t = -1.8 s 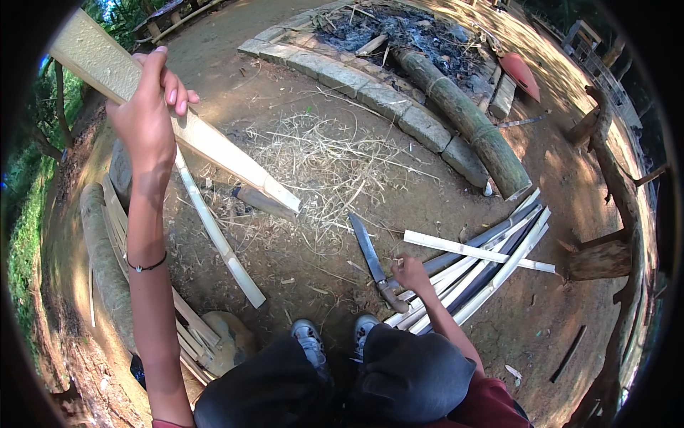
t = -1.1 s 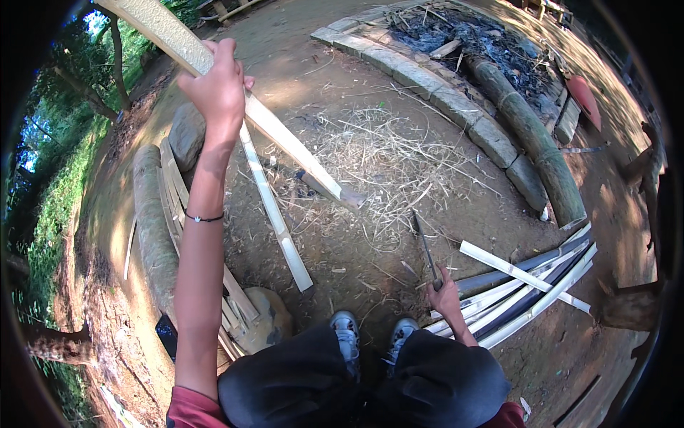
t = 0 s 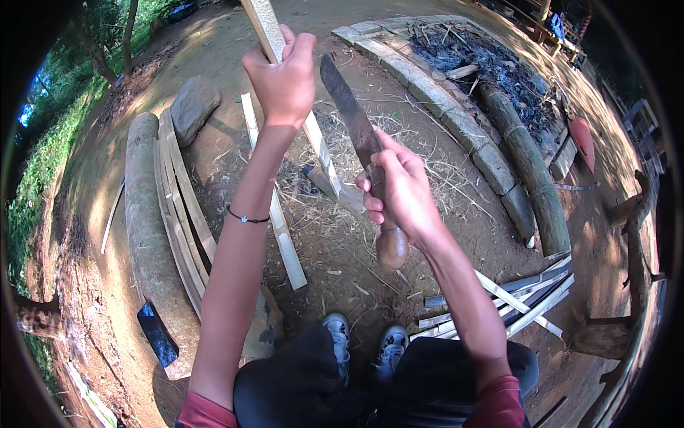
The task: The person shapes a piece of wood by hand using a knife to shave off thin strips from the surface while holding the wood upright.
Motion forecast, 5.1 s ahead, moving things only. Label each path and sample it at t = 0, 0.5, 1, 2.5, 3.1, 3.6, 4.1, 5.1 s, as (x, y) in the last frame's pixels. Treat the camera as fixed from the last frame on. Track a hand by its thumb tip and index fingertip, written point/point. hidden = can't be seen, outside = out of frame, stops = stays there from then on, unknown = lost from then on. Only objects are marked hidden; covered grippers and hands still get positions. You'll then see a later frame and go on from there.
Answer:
wide pale bamboo slat: (308, 122) (253, 91) (288, 145) (268, 148) (255, 147) (257, 147) (270, 147) (270, 152)
large knife with wooden handle: (368, 150) (333, 190) (320, 186) (324, 196) (313, 193) (311, 190) (310, 183) (312, 191)
left hand: (306, 35)/(297, 48) (311, 80)/(290, 101) (280, 86)/(269, 105) (246, 91)/(232, 115) (222, 80)/(209, 94) (235, 85)/(221, 97) (245, 89)/(251, 107) (247, 93)/(249, 116)
right hand: (377, 156)/(370, 129) (335, 214)/(345, 178) (320, 223)/(332, 177) (323, 225)/(336, 191) (311, 235)/(327, 192) (316, 236)/(328, 196) (316, 229)/(329, 186) (312, 233)/(327, 192)

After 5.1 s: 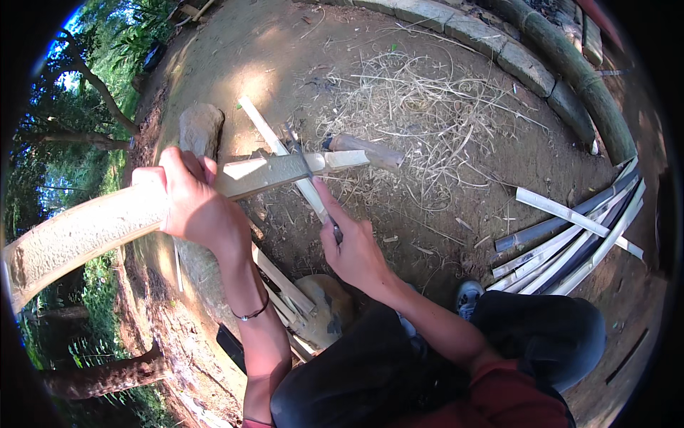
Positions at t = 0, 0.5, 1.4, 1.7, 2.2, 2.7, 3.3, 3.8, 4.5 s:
wide pale bamboo slat: (224, 181) (224, 177) (235, 171) (231, 172) (225, 177) (222, 177) (219, 182) stops
large knife with wooden handle: (312, 180) (329, 173) (335, 169) (327, 173) (332, 179) (327, 175) (314, 181) (300, 177) (325, 176)
left hand: (169, 146)/(182, 165) (173, 145)/(179, 170) (184, 140)/(190, 166) (180, 138)/(195, 162) (174, 144)/(168, 174) (169, 148)/(167, 171) (167, 148)/(160, 180) (170, 149)/(171, 180) (167, 155)/(159, 186)
right hand: (327, 226)/(324, 176) (342, 216)/(339, 171) (342, 200)/(341, 162) (336, 222)/(336, 181) (339, 220)/(336, 179) (340, 220)/(342, 176) (324, 226)/(324, 177) (315, 232)/(310, 181) (332, 220)/(329, 180)

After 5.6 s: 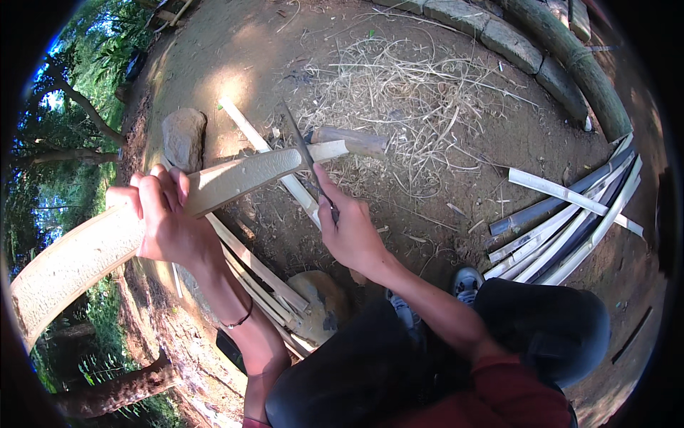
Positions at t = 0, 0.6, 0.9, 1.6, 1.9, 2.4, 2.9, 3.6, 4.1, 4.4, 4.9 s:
wide pale bamboo slat: (199, 192) (195, 193) (190, 198) (199, 175) (204, 173) (199, 175) (199, 176) (204, 198) (210, 204) (211, 205) (213, 200)
large knife with wooden handle: (313, 171) (286, 174) (277, 177) (331, 170) (306, 180) (323, 169) (315, 162) (306, 165) (326, 163) (304, 168) (334, 163)
left hand: (149, 167)/(140, 206) (131, 176)/(135, 197) (132, 183)/(135, 200) (156, 155)/(163, 168) (147, 154)/(159, 166) (132, 159)/(151, 170) (138, 164)/(146, 181) (123, 208)/(137, 226) (126, 215)/(134, 245) (124, 224)/(140, 247) (131, 211)/(142, 224)
right hand: (325, 208)/(320, 167) (306, 226)/(297, 175) (297, 231)/(287, 183) (338, 214)/(342, 171) (321, 226)/(320, 178) (333, 213)/(334, 168) (331, 206)/(327, 160) (319, 211)/(318, 163) (332, 208)/(332, 165) (320, 212)/(316, 167) (345, 197)/(340, 161)

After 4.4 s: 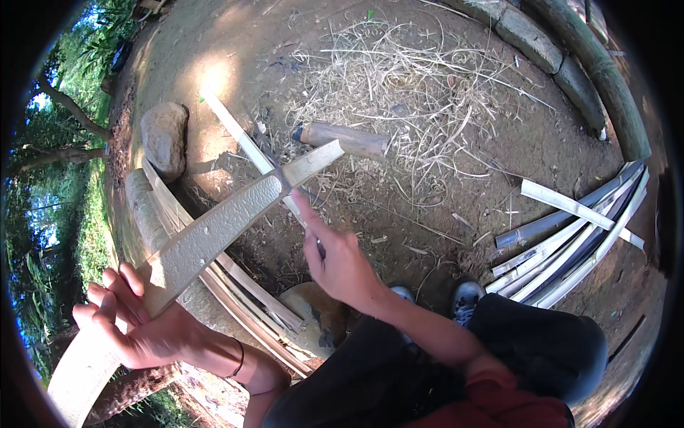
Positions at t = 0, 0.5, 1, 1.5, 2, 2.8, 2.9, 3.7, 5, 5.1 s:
wide pale bamboo slat: (182, 258) (183, 252) (185, 251) (175, 241) (168, 249) (162, 258) (162, 259) (166, 259) (140, 273) (140, 270)
large knife with wooden handle: (290, 190) (325, 177) (345, 165) (342, 180) (337, 193) (291, 211) (292, 212) (320, 208) (299, 218) (321, 208)
left hand: (94, 301)/(116, 319) (97, 282)/(112, 294) (87, 300)/(115, 321) (73, 286)/(86, 287) (74, 276)/(94, 277) (75, 285)/(92, 283) (76, 293)/(92, 284) (89, 309)/(100, 269) (89, 252)/(105, 263) (89, 250)/(96, 265)
right hand: (310, 241)/(303, 190) (339, 216)/(333, 175) (358, 202)/(353, 167) (354, 214)/(350, 178) (346, 228)/(345, 185) (308, 255)/(305, 205) (308, 255)/(306, 206) (324, 225)/(323, 229) (317, 250)/(323, 247) (324, 238)/(330, 235)

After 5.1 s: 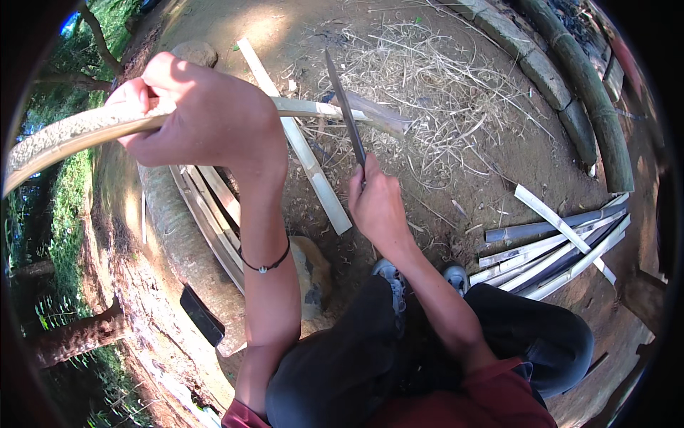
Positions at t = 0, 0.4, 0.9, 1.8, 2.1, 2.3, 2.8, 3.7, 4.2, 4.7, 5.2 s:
wide pale bamboo slat: (198, 109) (214, 111) (261, 93) (244, 71) (233, 92) (230, 109) (228, 102) (234, 98) (222, 103) (235, 107) (235, 99)
large knife with wooden handle: (357, 144) (361, 145) (354, 136) (339, 133) (344, 146) (330, 160) (344, 154) (354, 143) (340, 145) (341, 150) (360, 153)
left hand: (156, 63)/(150, 84) (164, 59)/(168, 84) (158, 48)/(157, 58) (184, 30)/(180, 44) (161, 60)/(169, 76) (171, 83)/(177, 100) (169, 80)/(171, 97) (168, 70)/(163, 100) (167, 76)/(159, 102) (170, 83)/(163, 111) (174, 67)/(165, 98)
right hand: (353, 172)/(357, 172) (359, 169)/(363, 168) (350, 162)/(351, 165) (338, 163)/(340, 164) (343, 180)/(346, 180) (336, 198)/(339, 192) (341, 188)/(346, 184) (349, 174)/(351, 173) (340, 177)/(344, 177) (344, 181)/(348, 181) (358, 178)/(363, 175)

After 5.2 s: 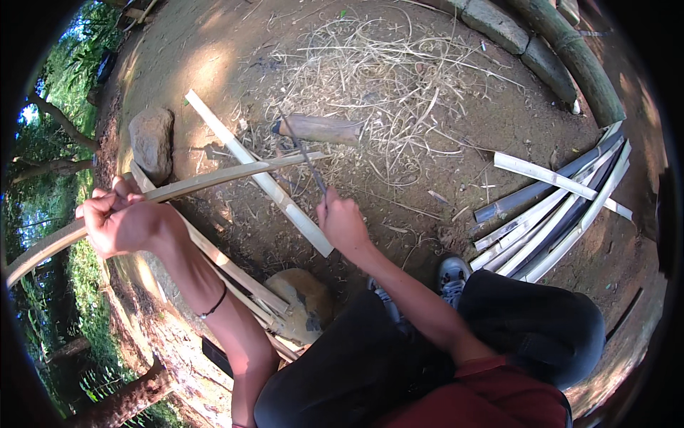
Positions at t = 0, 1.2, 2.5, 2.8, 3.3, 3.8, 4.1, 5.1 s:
wide pale bamboo slat: (162, 194) (164, 191) (172, 175) (175, 166) (147, 144) (235, 197) (216, 195) (166, 188)
large knife with wooden handle: (316, 177) (325, 178) (305, 172) (318, 174) (321, 177) (325, 185) (339, 187) (306, 177)
left hand: (105, 192)/(110, 218) (105, 196)/(106, 220) (104, 177)/(108, 170) (106, 148)/(121, 167) (95, 100)/(113, 113) (105, 72)/(112, 82) (98, 77)/(105, 85) (93, 186)/(105, 188)
right hand: (321, 203)/(327, 197) (325, 201)/(332, 202) (318, 220)/(322, 172) (331, 213)/(326, 173) (336, 215)/(331, 170) (337, 207)/(331, 169) (346, 211)/(344, 181) (322, 212)/(319, 173)

